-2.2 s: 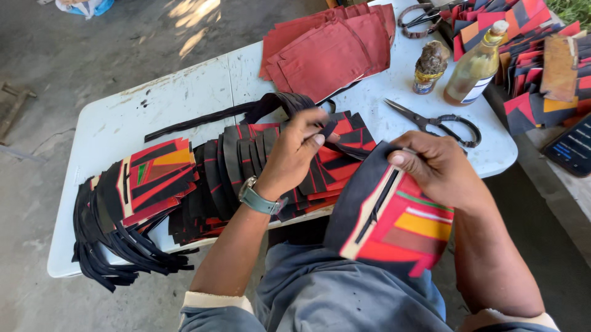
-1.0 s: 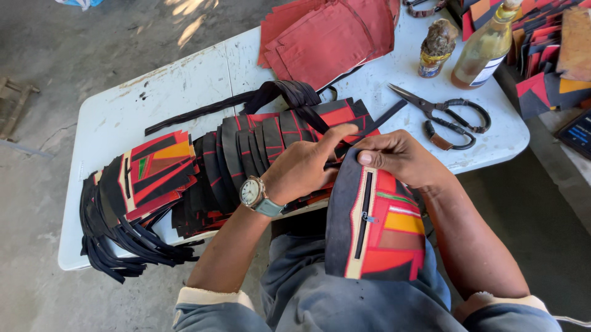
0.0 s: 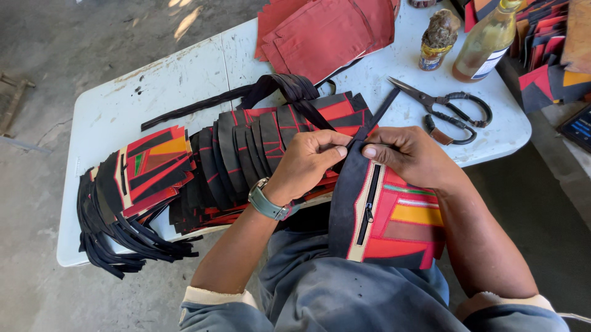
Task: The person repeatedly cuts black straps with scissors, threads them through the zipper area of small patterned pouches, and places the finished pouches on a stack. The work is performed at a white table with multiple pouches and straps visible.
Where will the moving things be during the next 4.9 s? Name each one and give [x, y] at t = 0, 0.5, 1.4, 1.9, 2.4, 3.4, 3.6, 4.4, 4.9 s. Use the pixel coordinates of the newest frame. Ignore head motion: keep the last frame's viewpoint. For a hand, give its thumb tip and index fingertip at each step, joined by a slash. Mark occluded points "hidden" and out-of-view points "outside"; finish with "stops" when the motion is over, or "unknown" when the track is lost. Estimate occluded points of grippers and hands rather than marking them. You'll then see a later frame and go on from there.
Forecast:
patchwork zipper pouch with yellow and brown stripes: [388, 210] [388, 209] [378, 208] [386, 213] [388, 218] [411, 209] [409, 209] [409, 194] [407, 193]
left hand: [343, 149]/[355, 145] [343, 153]/[351, 148] [349, 158]/[347, 158] [353, 156]/[361, 142] [350, 163]/[360, 153] [364, 166]/[379, 153] [362, 167]/[376, 156] [349, 184]/[360, 176] [345, 166]/[358, 174]
right hand: [366, 152]/[367, 158] [363, 154]/[365, 156] [379, 159]/[378, 160] [382, 158]/[392, 164] [385, 152]/[386, 157] [413, 143]/[407, 135] [413, 143]/[406, 135] [421, 126]/[422, 126] [419, 125]/[419, 124]

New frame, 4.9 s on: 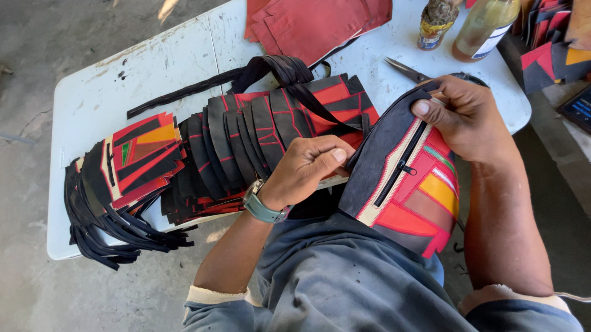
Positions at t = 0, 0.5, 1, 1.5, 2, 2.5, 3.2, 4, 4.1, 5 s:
patchwork zipper pouch with yellow and brown stripes: [404, 177] [402, 187] [405, 191] [399, 181] [400, 180] [400, 175] [371, 107] [417, 86] [465, 76] [436, 90]
long black strap: [312, 103] [308, 98] [310, 102] [310, 103] [309, 102] [309, 104] [289, 72] [276, 72] [277, 71] [292, 91]
left hand: [341, 150]/[354, 159] [364, 140]/[380, 124] [356, 155]/[371, 143] [348, 165]/[359, 154] [359, 155]/[363, 158] [346, 173]/[353, 167] [357, 93]/[352, 106] [334, 110]/[339, 86] [335, 110]/[342, 88] [342, 130]/[339, 112]
right hand: [418, 106]/[418, 105] [412, 116]/[415, 118] [405, 120]/[411, 124] [412, 111]/[412, 113] [411, 110]/[414, 114] [419, 106]/[422, 108] [357, 220]/[327, 174] [385, 126]/[383, 118] [394, 132]/[393, 124] [397, 132]/[395, 123]

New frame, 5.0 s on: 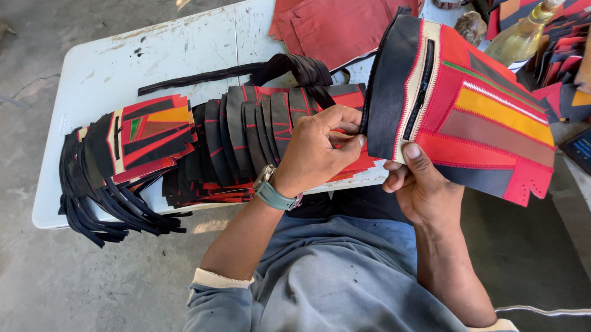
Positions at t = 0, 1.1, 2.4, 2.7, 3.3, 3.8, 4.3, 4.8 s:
patchwork zipper pouch with yellow and brown stripes: [457, 111] [457, 116] [433, 111] [423, 113] [382, 177] [386, 170] [405, 154] [398, 133]
long black strap: [319, 92] [321, 97] [310, 69] [273, 64] [326, 89] [326, 93] [326, 100] [324, 97]
left hand: [361, 137]/[361, 119] [368, 159]/[366, 134] [347, 119]/[340, 125] [359, 58]/[346, 78] [379, 137]/[378, 125] [387, 133]/[383, 127] [356, 146]/[347, 146] [337, 145]/[336, 147]
right hand: [413, 146]/[411, 138] [417, 144]/[411, 142] [379, 155]/[373, 156] [354, 164]/[346, 171] [385, 122]/[392, 118] [403, 121]/[406, 119] [436, 87]/[437, 92] [414, 70]/[422, 68]

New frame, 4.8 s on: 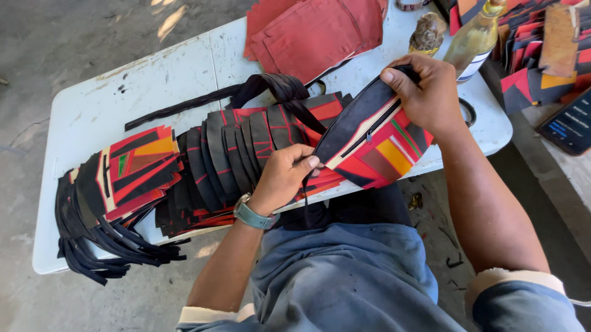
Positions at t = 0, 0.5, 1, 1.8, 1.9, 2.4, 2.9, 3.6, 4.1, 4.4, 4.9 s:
patchwork zipper pouch with yellow and brown stripes: [377, 136] [365, 122] [348, 169] [338, 154] [339, 155] [340, 160] [341, 162] [340, 160] [342, 146] [298, 147] [60, 142]
black-handled scissors: [466, 111] [466, 111] [420, 102] [399, 122] [377, 128] [359, 126] [362, 127] [412, 114] [416, 116] [420, 117] [429, 120]
long black strap: [300, 111] [277, 86] [299, 108] [292, 97] [291, 99] [295, 99] [294, 100] [284, 88] stops
left hand: [319, 155]/[320, 157] [282, 101]/[282, 95] [306, 143]/[296, 128] [293, 131]/[297, 110] [292, 132]/[297, 106] [296, 135]/[299, 99] [298, 137]/[302, 99] [298, 133]/[291, 102] [282, 106]/[259, 89] [276, 125]/[289, 97] [80, 195]/[79, 189]
right hand: [383, 74]/[390, 71] [349, 178]/[341, 169] [438, 126]/[439, 100] [410, 140]/[405, 116] [394, 144]/[385, 122] [384, 141]/[370, 120] [385, 141]/[371, 118] [430, 135]/[422, 107] [389, 125]/[402, 110] [365, 123]/[366, 112] [392, 104]/[394, 86]

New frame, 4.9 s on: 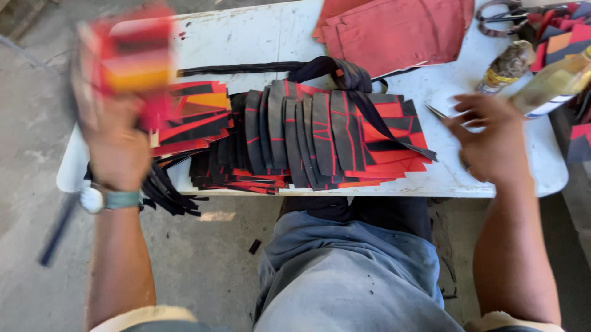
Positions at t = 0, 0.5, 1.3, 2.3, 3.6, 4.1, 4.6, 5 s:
patchwork zipper pouch with yellow and brown stripes: [127, 69] [175, 124] stops
patchwork zipper pouch with yellow corner: [383, 134] [383, 134] [383, 134] [383, 134] [423, 106] [427, 205] [420, 212] [420, 207]
long black strap: [365, 106] [384, 106] [403, 114] [416, 77] [344, 72] [374, 105] [388, 132] [386, 141]
left hand: [128, 126]/[131, 119] [332, 162]/[325, 134] [405, 118]/[413, 108] [401, 97]/[410, 70] [389, 123]/[392, 114] [373, 116]/[381, 96] [380, 147]/[391, 138] [395, 142]/[390, 136]
right hand: [451, 122]/[459, 106] [425, 125]/[426, 123] [411, 114]/[408, 120] [453, 65]/[447, 71] [424, 103]/[453, 52] [439, 133]/[439, 145] [408, 147]/[411, 156] [394, 157]/[404, 155]

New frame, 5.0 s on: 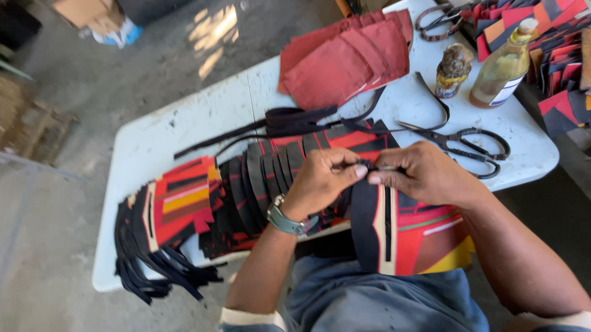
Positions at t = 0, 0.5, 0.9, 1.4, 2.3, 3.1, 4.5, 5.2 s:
patchwork zipper pouch with yellow corner: [411, 223] [406, 227] [405, 236] [404, 234] [420, 242] [417, 229] [429, 204] [429, 205]
long black strap: [364, 167] [374, 165] [376, 168] [375, 169] [380, 171] [381, 164] [380, 180] [382, 184]
left hand: [365, 169]/[362, 164] [356, 182]/[362, 170] [359, 188]/[368, 179] [362, 189]/[365, 182] [361, 194]/[376, 178] [372, 186]/[369, 184] [364, 209]/[373, 195] [365, 209]/[380, 190]
right hand: [371, 182]/[382, 177] [387, 170]/[391, 172] [393, 168]/[394, 171] [388, 168]/[397, 172] [409, 164]/[403, 159] [406, 163]/[400, 154] [439, 134]/[438, 122] [438, 136]/[434, 125]

